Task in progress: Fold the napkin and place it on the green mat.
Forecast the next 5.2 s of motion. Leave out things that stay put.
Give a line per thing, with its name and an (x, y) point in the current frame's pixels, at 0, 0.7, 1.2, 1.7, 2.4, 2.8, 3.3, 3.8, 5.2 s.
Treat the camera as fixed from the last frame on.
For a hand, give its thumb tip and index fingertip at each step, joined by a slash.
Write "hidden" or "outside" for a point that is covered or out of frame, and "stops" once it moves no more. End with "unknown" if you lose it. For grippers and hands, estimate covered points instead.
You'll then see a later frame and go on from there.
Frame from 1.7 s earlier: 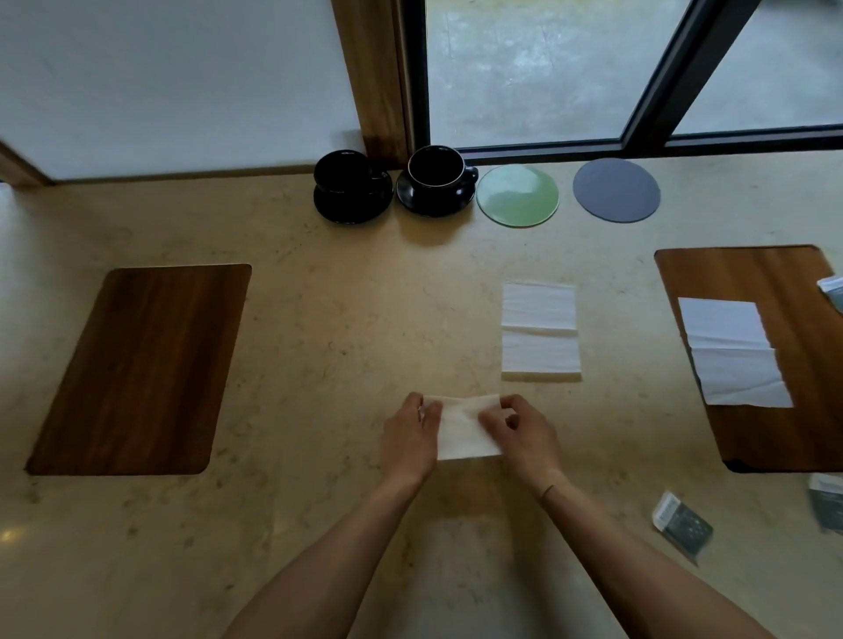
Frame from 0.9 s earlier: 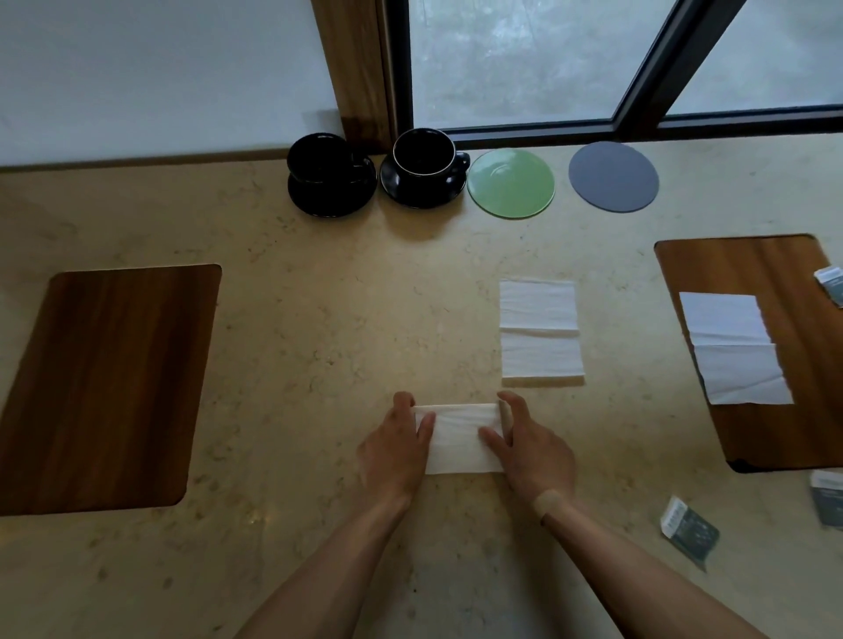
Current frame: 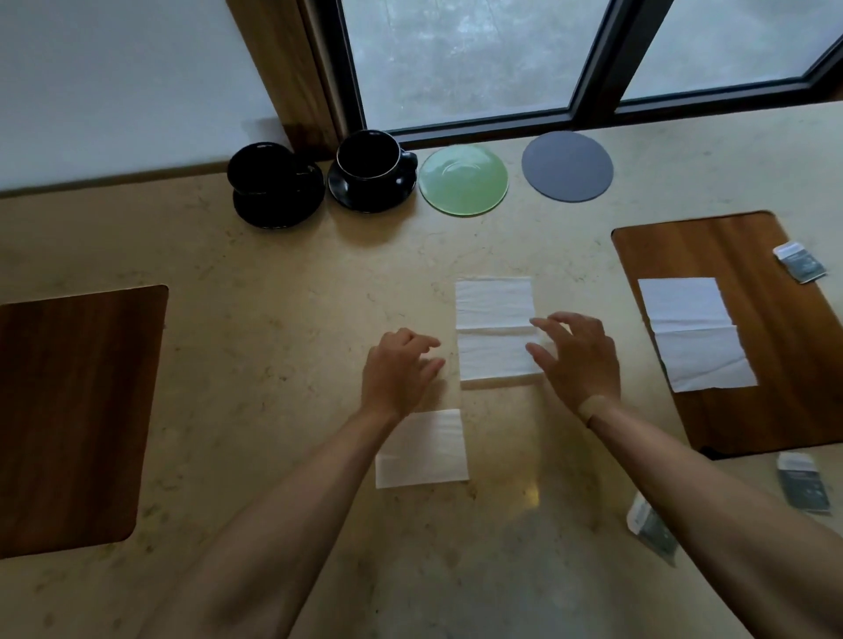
white paper napkin: (498, 328) (499, 330) (496, 336) (460, 350) (420, 443) stops
left hand: (439, 356)/(436, 340) (474, 327)/(469, 324) (472, 341)/(468, 325) (438, 342)/(441, 333) (382, 434)/(380, 429) (379, 445)/(377, 445) (378, 439)/(376, 441) (382, 437)/(371, 425) (384, 442)/(371, 424)
right hand: (531, 346)/(537, 322) (520, 332)/(529, 326) (522, 332)/(526, 329) (496, 331)/(488, 331) (446, 447)/(457, 423) (444, 455)/(458, 415) (443, 446)/(457, 402) (445, 442)/(463, 396) (450, 449)/(464, 409)

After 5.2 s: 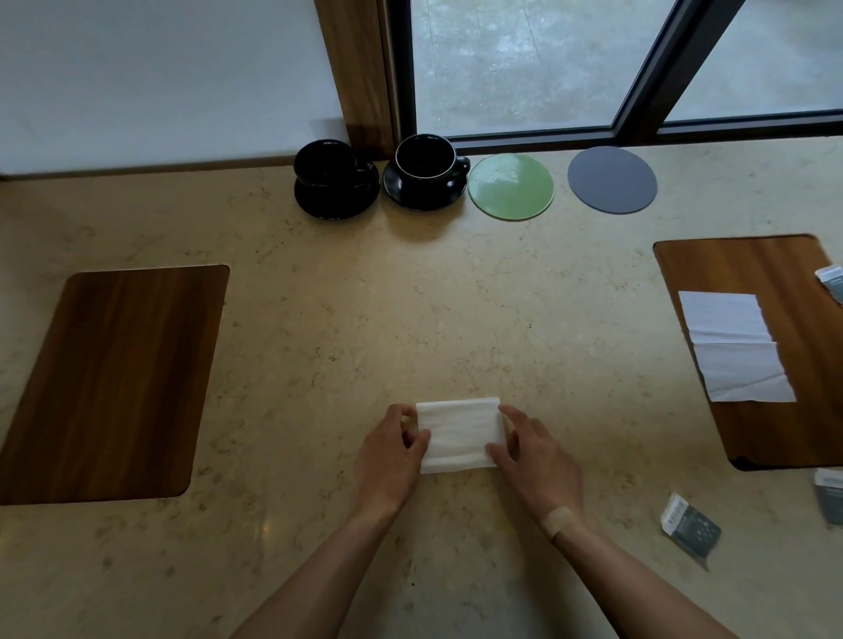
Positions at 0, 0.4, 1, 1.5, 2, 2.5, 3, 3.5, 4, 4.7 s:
white paper napkin: (735, 345) (735, 345) (735, 345) (735, 345) (735, 345) (735, 345) (735, 345) (736, 346) (740, 349) outside
left hand: (428, 425)/(415, 407) (430, 440)/(429, 415) (432, 464)/(417, 403) (458, 444)/(446, 390) (651, 410)/(635, 376) (743, 379)/(720, 351) (708, 349)/(699, 335) (696, 335)/(689, 340) (700, 336)/(692, 341) (832, 337)/(818, 344)
right hand: (491, 437)/(505, 400) (491, 443)/(492, 402) (493, 450)/(495, 398) (542, 447)/(548, 397) (748, 425)/(743, 386) outside (794, 356)/(781, 333) (771, 357)/(773, 347) (774, 352)/(784, 349) outside/(841, 343)

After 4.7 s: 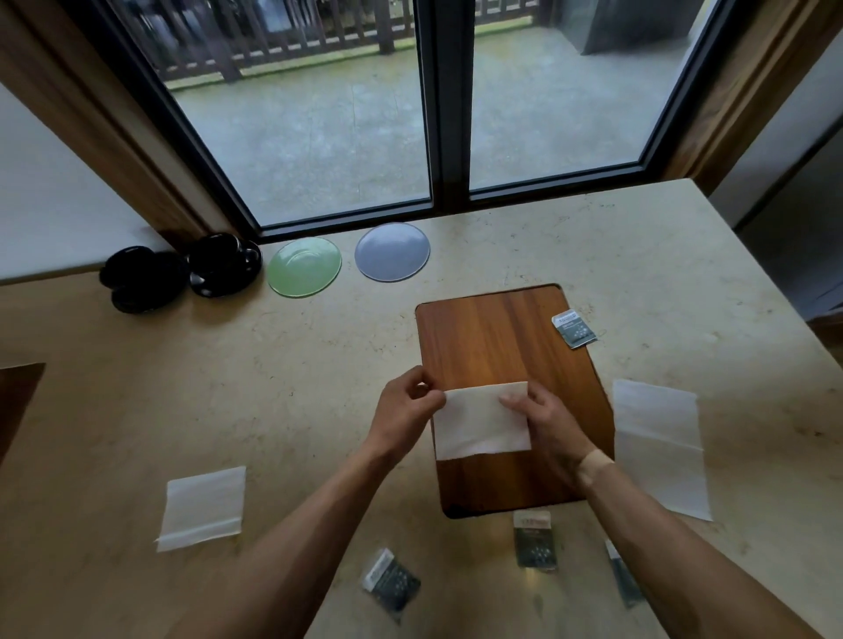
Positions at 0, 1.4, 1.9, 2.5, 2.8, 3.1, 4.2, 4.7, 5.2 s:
white paper napkin: (481, 419) (222, 488) (208, 496) (218, 501) (220, 503) (221, 504) (226, 506) stops
left hand: (446, 392)/(444, 399) (161, 478)/(171, 486) (157, 482)/(170, 489) (162, 496)/(167, 503) (164, 497)/(166, 505) (166, 499)/(169, 505) (165, 499)/(167, 507) (169, 499)/(169, 507) (172, 499)/(163, 504)
right hand: (498, 395)/(494, 392) (240, 468)/(244, 478) (215, 486)/(227, 499) (225, 484)/(240, 472) (223, 489)/(238, 471) (223, 493)/(239, 471) (224, 498)/(241, 473) (226, 498)/(244, 470) (224, 497)/(250, 457)

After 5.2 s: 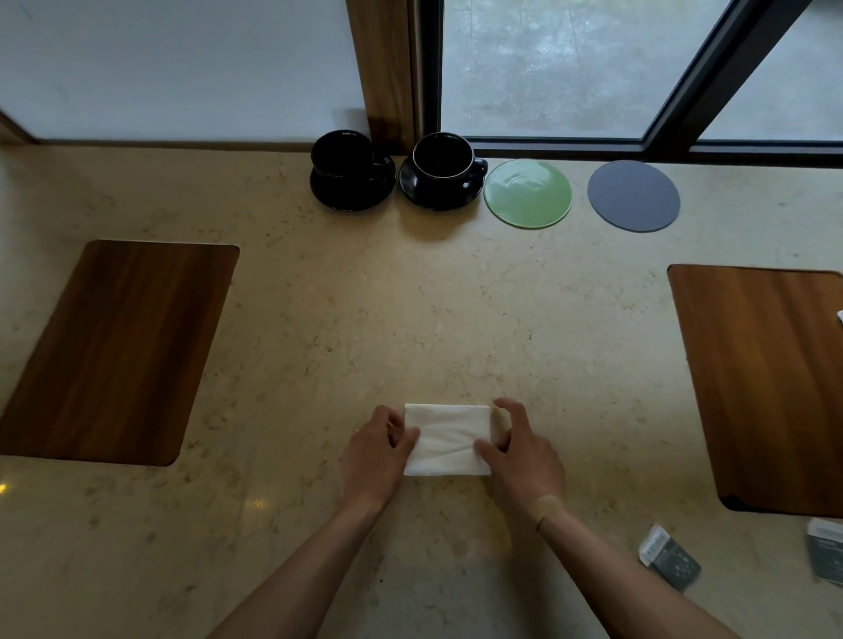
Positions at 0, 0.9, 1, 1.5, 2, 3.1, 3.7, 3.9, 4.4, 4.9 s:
white paper napkin: (448, 439) (444, 436) (443, 436) (447, 435) (417, 419) stops
left hand: (416, 424)/(404, 426) (421, 459)/(421, 426) (419, 461)/(419, 424) (422, 454)/(424, 407) (558, 461)/(540, 408) outside outside outside outside outside
right hand: (478, 435)/(500, 398) (473, 453)/(469, 405) (474, 455)/(471, 405) (483, 458)/(484, 405) (654, 483)/(654, 423) outside outside outside outside outside

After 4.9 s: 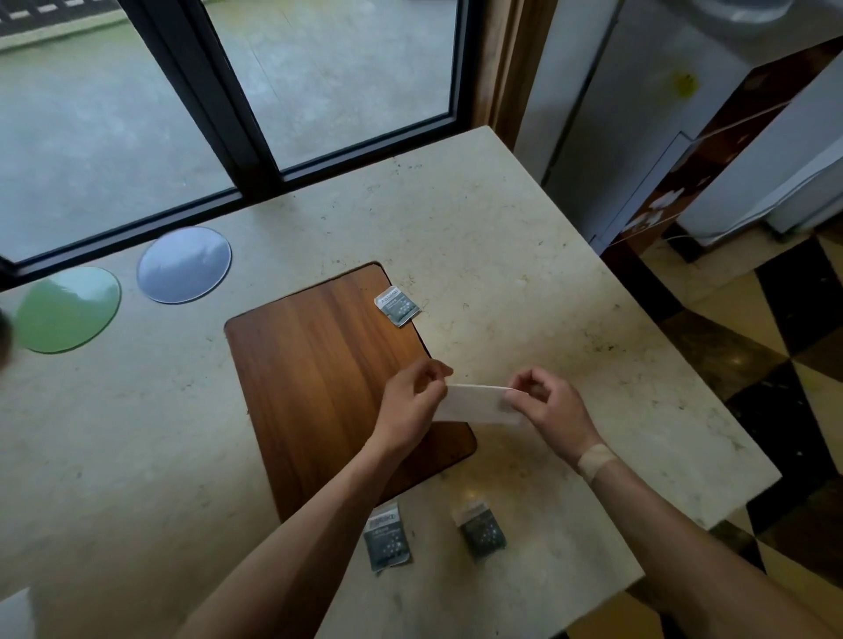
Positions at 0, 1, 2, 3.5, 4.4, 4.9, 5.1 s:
white paper napkin: (477, 403) (482, 582) outside outside stops
left hand: (450, 382)/(451, 386) (447, 544)/(445, 529) outside outside outside outside outside
right hand: (504, 393)/(509, 396) (504, 554)/(490, 537) outside outside/(17, 616) (11, 618)/(29, 612) (4, 620)/(17, 619) (5, 620)/(14, 623)

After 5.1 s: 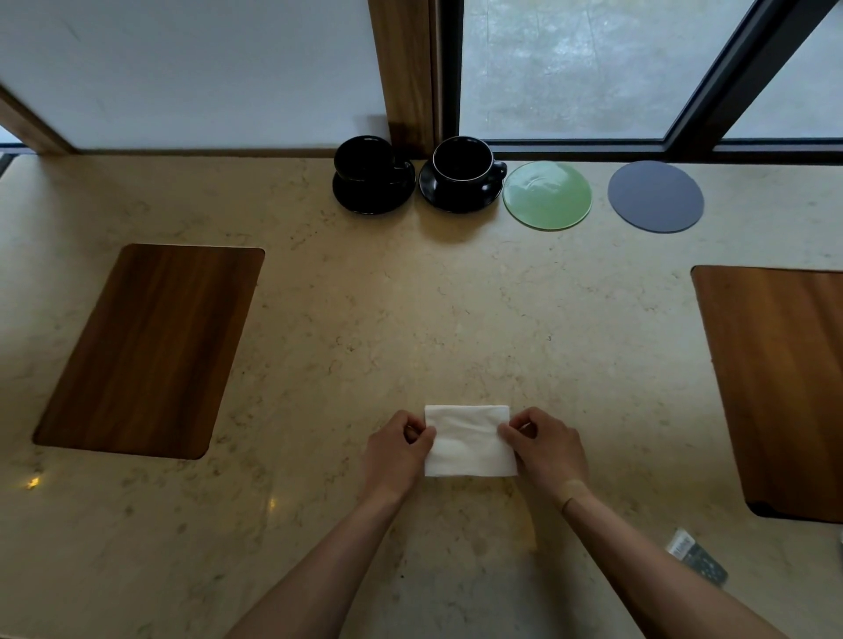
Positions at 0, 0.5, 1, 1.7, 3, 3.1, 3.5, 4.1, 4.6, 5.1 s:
white paper napkin: (469, 440) (469, 440) (468, 440) (469, 440) (523, 419) (534, 410) (621, 356) (635, 252) (564, 197) (555, 190)
left hand: (433, 425)/(428, 431) (432, 423)/(425, 428) (430, 417)/(416, 399) (437, 412)/(432, 401) (488, 390)/(496, 396) (503, 385)/(510, 394) (589, 330)/(590, 351) (594, 231)/(597, 250) (533, 186)/(531, 197) (528, 178)/(524, 180)
right hand: (499, 422)/(508, 428) (502, 423)/(510, 424) (505, 418)/(520, 396) (498, 417)/(501, 405) (559, 397)/(550, 407) (573, 389)/(566, 402) (667, 329)/(656, 348) (676, 227)/(668, 245) (591, 185)/(591, 191) (580, 178)/(582, 176)

